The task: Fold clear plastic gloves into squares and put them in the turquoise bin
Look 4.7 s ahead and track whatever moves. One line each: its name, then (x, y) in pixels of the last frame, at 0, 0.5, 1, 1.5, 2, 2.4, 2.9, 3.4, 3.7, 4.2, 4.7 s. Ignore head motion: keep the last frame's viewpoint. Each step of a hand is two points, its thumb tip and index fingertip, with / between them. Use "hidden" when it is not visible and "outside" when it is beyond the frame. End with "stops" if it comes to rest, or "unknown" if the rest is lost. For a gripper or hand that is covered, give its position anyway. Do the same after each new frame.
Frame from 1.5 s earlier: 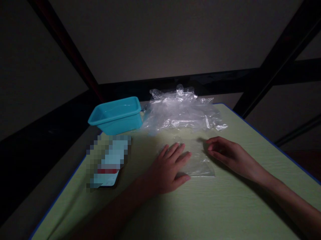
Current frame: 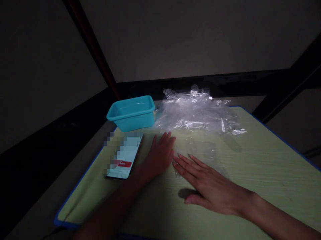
left hand: (171, 151)/(174, 139) (171, 150)/(174, 139) (171, 150)/(174, 139) (171, 150)/(173, 139) (168, 149)/(172, 139) (169, 149)/(171, 138) (169, 149)/(171, 139) (169, 149)/(171, 139) (169, 149)/(171, 139) (165, 157)/(167, 149) (157, 162)/(162, 155)
right hand: (183, 205)/(173, 166) (184, 212)/(170, 169) (186, 217)/(169, 176) (187, 216)/(172, 170) (186, 215)/(172, 171) (187, 218)/(172, 172) (188, 220)/(171, 174) (188, 219)/(174, 172) (188, 219)/(173, 174) (187, 215)/(174, 171) unknown

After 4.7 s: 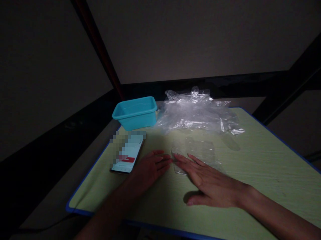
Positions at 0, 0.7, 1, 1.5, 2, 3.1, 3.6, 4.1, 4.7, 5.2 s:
left hand: (159, 158)/(163, 152) (164, 149)/(165, 143) (164, 152)/(165, 145) (172, 161)/(165, 154) (172, 164)/(164, 154) (165, 159)/(168, 150) (194, 169)/(198, 152) (194, 173)/(194, 151) (184, 172)/(186, 178) (189, 185)/(188, 175)

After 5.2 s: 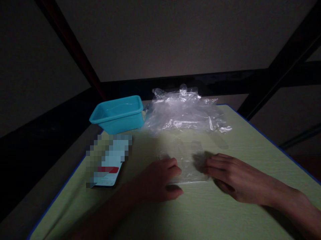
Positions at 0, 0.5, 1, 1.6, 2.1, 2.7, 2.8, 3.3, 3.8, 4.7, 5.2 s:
clear plastic glove: (186, 164) (185, 162) (189, 160) (206, 199) (191, 183) (191, 183) (192, 183) (199, 184) (193, 166) stops
left hand: (180, 192)/(178, 180) (178, 189)/(178, 178) (172, 170)/(173, 174) (185, 179)/(177, 176) (169, 160)/(169, 154) (165, 157)/(166, 151) (165, 157)/(167, 150) (169, 173)/(169, 166) (175, 191)/(172, 187) (172, 170)/(173, 149) (170, 166)/(173, 148)
right hand: (214, 178)/(204, 180) (210, 171)/(209, 178) (215, 163)/(215, 167) (237, 168)/(236, 170) (205, 160)/(204, 150) (204, 157)/(204, 147) (204, 157)/(204, 147) (201, 146)/(194, 139) (173, 140)/(167, 141) (202, 158)/(197, 159) (201, 172)/(195, 170)

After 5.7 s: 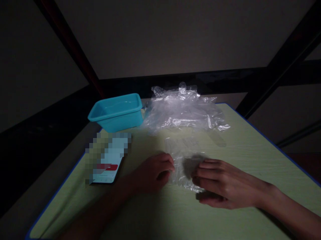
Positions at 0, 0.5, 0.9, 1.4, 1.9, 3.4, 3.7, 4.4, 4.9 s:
clear plastic glove: (188, 164) (186, 163) (186, 162) (185, 163) (185, 163) (185, 157) stops
left hand: (169, 172)/(174, 178) (166, 181)/(176, 175) (168, 183)/(177, 175) (173, 188)/(176, 175) (165, 180)/(172, 179) (177, 179)/(173, 175) (174, 171)/(173, 174) stops
right hand: (198, 199)/(198, 190) (201, 189)/(193, 188) (197, 184)/(194, 187) (198, 172)/(188, 174) (202, 169)/(191, 174) (195, 176)/(197, 179) (196, 176)/(198, 179) (197, 177)/(203, 181) (190, 180)/(183, 178)

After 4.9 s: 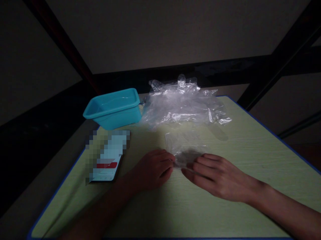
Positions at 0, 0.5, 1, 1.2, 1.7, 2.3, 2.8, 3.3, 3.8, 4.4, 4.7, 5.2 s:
right hand: (191, 175)/(184, 174) (185, 176)/(180, 175) (187, 177)/(178, 174) (187, 177)/(178, 173) (184, 175)/(176, 171) (184, 176)/(174, 171) (182, 171)/(181, 173) (181, 173)/(174, 171) (182, 173)/(173, 171) (181, 174)/(175, 172) (184, 176)/(172, 174) (188, 172)/(184, 171)

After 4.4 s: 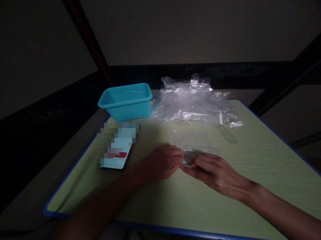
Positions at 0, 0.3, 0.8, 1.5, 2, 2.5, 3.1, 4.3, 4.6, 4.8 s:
left hand: (180, 163)/(180, 166) (179, 164)/(179, 167) (181, 164)/(176, 169) (179, 167)/(178, 171) (183, 164)/(184, 161) (182, 162)/(183, 163) (181, 160)/(182, 163) (178, 143)/(177, 152) (178, 144)/(176, 142) (177, 141)/(172, 135)
right hand: (190, 170)/(183, 168) (193, 172)/(181, 169) (198, 169)/(192, 168) (201, 171)/(203, 176) (209, 167)/(203, 166) (213, 163)/(204, 159) (217, 160)/(212, 164) (205, 148)/(211, 153) (205, 147)/(204, 147) (205, 146)/(202, 139)

